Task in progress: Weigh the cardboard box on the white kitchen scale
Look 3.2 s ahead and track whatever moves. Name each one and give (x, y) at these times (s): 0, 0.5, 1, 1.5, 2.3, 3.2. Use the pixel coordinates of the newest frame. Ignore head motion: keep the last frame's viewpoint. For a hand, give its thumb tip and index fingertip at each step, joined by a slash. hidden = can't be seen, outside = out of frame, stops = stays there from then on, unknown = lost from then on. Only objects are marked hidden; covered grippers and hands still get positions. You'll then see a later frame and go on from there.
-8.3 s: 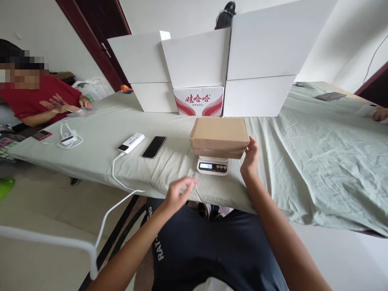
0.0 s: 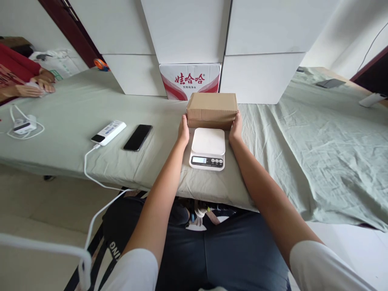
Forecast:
brown cardboard box: hidden (212, 110) (212, 103) (213, 122) (211, 126) (211, 126)

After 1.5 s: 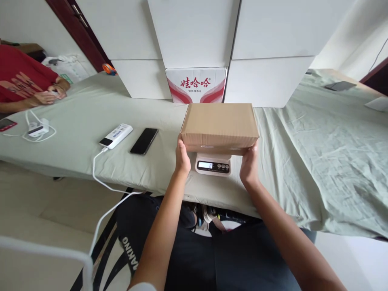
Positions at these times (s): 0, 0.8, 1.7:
left hand: (178, 144)/(186, 130) (181, 143)/(188, 133) (170, 143)/(177, 128)
right hand: (256, 145)/(250, 128) (256, 146)/(246, 132) (268, 146)/(261, 131)

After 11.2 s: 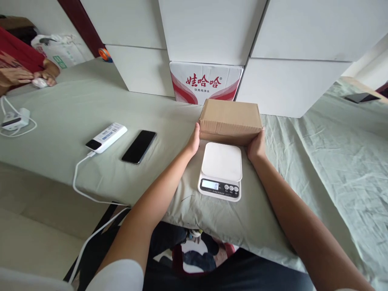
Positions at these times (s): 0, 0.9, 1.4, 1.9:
brown cardboard box: (230, 121) (232, 119) (236, 141) (232, 148)
left hand: (195, 120)/(208, 118) (195, 117)/(207, 116) (182, 152)/(197, 139) (184, 156)/(189, 166)

